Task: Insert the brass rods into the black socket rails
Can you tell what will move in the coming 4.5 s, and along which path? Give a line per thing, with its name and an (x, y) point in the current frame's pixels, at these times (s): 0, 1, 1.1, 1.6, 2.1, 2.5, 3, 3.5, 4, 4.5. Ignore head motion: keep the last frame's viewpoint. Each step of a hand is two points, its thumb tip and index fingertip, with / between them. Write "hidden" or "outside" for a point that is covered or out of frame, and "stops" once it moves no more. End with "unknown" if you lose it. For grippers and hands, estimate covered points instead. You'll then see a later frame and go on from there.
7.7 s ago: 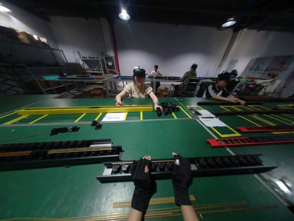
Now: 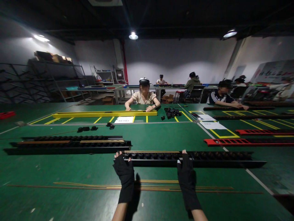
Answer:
left hand: (129, 158)/(121, 151) (154, 155)/(155, 149) (154, 155)/(154, 148) (153, 153)/(153, 146) (153, 153)/(154, 147) (151, 154)/(153, 147) stops
right hand: (179, 161)/(181, 151) (156, 155)/(154, 151) (156, 156)/(154, 152) (157, 156)/(154, 150) (158, 154)/(155, 149) (160, 153)/(158, 147) (164, 153)/(162, 147) (171, 153)/(171, 147) (175, 152)/(174, 148) (169, 153)/(168, 148)

